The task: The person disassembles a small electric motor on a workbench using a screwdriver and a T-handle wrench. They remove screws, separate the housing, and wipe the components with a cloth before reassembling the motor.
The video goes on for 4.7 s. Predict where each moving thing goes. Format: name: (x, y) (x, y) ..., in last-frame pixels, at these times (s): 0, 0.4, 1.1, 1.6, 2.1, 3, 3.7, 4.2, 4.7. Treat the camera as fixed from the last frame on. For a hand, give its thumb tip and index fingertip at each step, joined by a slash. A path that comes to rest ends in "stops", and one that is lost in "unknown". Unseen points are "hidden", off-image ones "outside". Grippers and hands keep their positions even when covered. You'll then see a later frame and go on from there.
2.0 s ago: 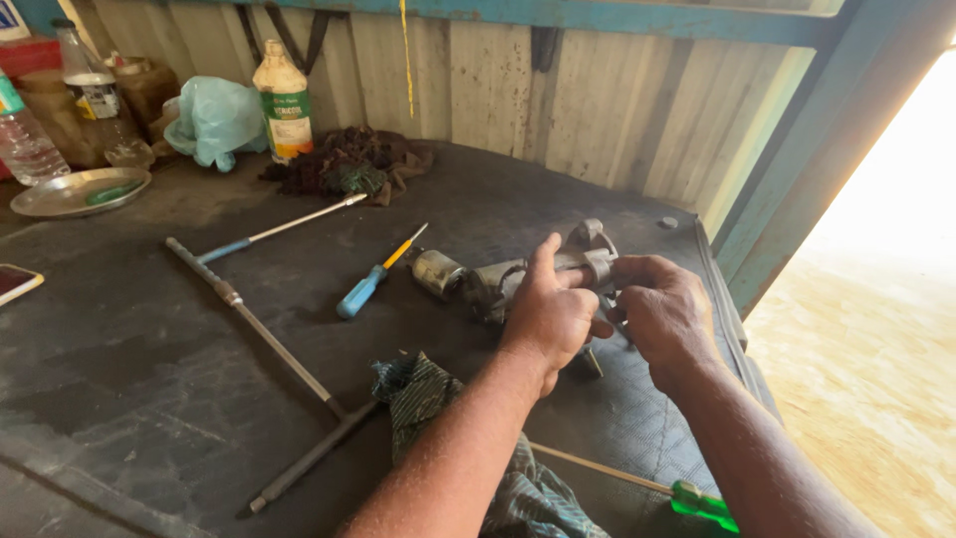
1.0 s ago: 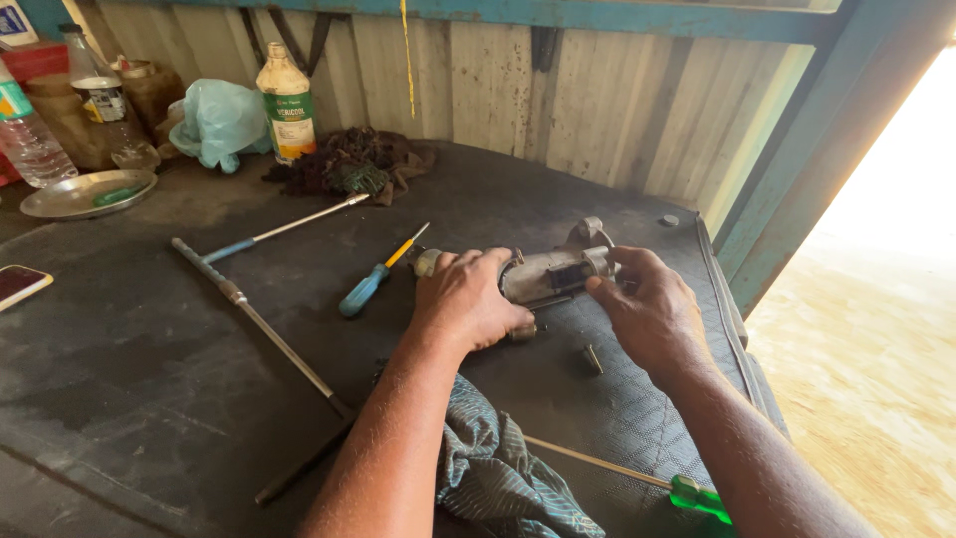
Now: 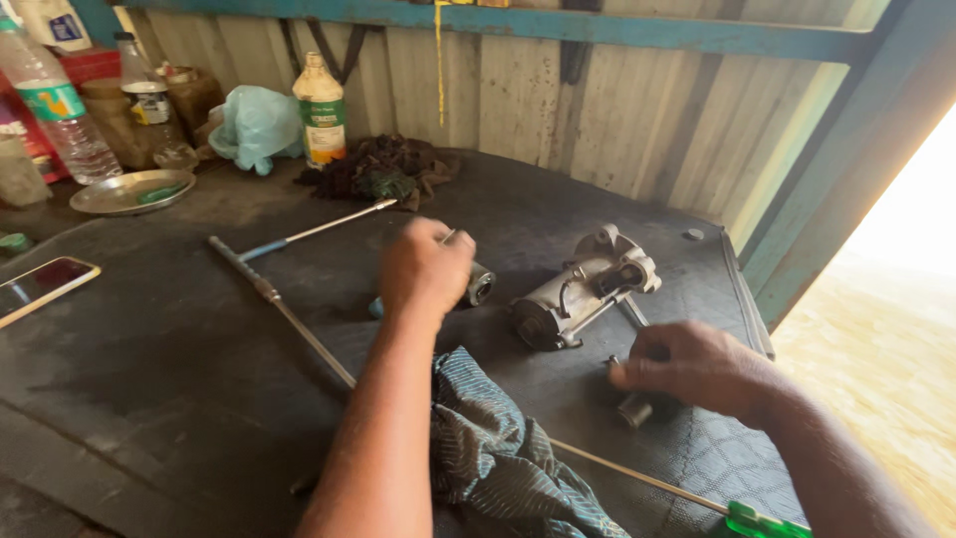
cylindrical metal solenoid: (471, 281) (470, 263) (469, 268) (535, 233) (558, 266) (567, 270) (536, 261) (551, 274) (637, 317)
small metal plunger: (635, 409) (639, 395) (624, 316) (701, 260) (599, 273) (605, 275) (567, 266) (590, 278) hidden
left hand: (469, 235)/(450, 234) (500, 260)/(466, 248) (475, 245)/(466, 251) (523, 197)/(528, 221) (552, 218)/(547, 236) (565, 221)/(552, 236) (523, 222)/(517, 229) (536, 220)/(535, 220) (634, 254)/(625, 260)
right hand: (610, 378)/(636, 372) (627, 448)/(622, 402) (632, 307)/(622, 308) (728, 249)/(701, 252) (602, 294)/(626, 262) (603, 292)/(625, 267) (592, 306)/(594, 264) (633, 273)/(610, 259) (711, 255)/(650, 261)

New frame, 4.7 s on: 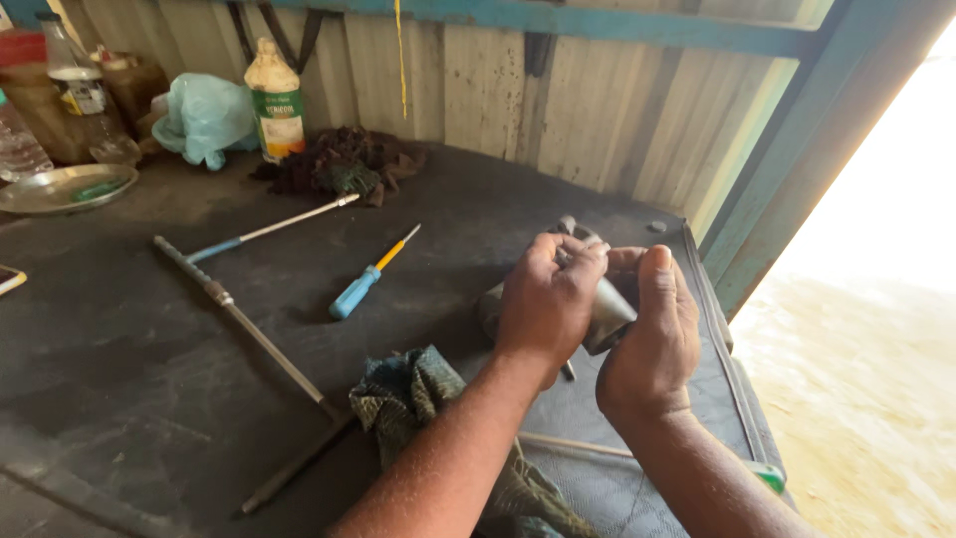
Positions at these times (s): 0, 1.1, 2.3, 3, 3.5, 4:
cylindrical metal solenoid: (602, 311) (599, 296) (340, 294) (355, 285) stops
small metal plunger: hidden (624, 321) (343, 315) (314, 319) hidden hidden
blue-green striped cloth: (456, 441) (456, 441) (456, 441) (456, 441) (428, 356) (293, 335)
left hand: (599, 246)/(591, 253) (581, 236)/(574, 251) (379, 268)/(357, 269) (512, 388)/(463, 318) (391, 324)/(378, 301) (499, 335)/(465, 265)
right hand: (673, 247)/(616, 254) (717, 245)/(630, 237) (565, 281)/(605, 229) (622, 261)/(660, 225) (626, 264)/(648, 234) (618, 278)/(623, 272)

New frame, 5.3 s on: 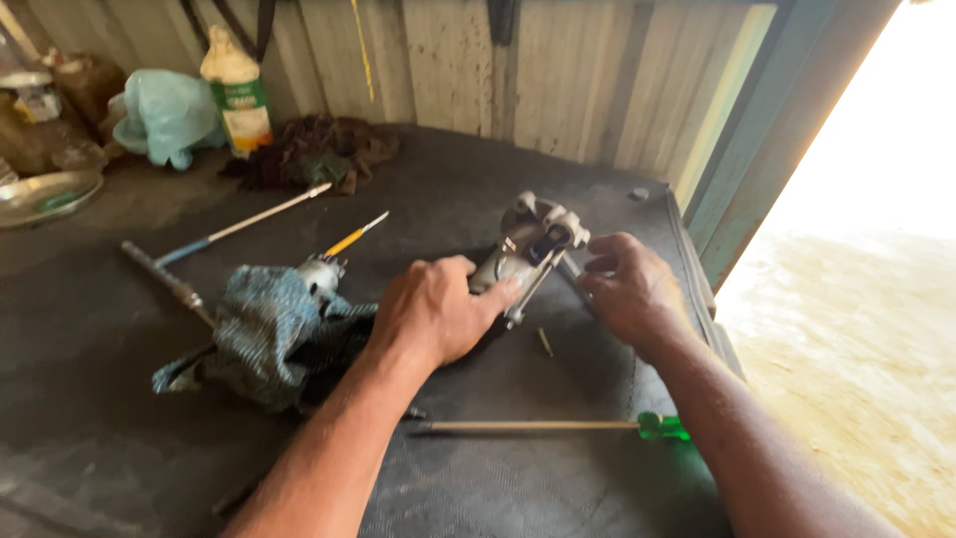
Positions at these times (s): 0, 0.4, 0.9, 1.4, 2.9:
starter motor body: (515, 266) (504, 256) (501, 253) (499, 252) (485, 244)
left hand: (512, 286)/(468, 287) (486, 266)/(449, 258) (483, 276)/(439, 254) (501, 303)/(450, 218) (447, 237)/(426, 222)
right hand: (586, 281)/(597, 246) (526, 329)/(518, 288) (528, 321)/(521, 310) (536, 329)/(537, 315) (597, 300)/(602, 288)

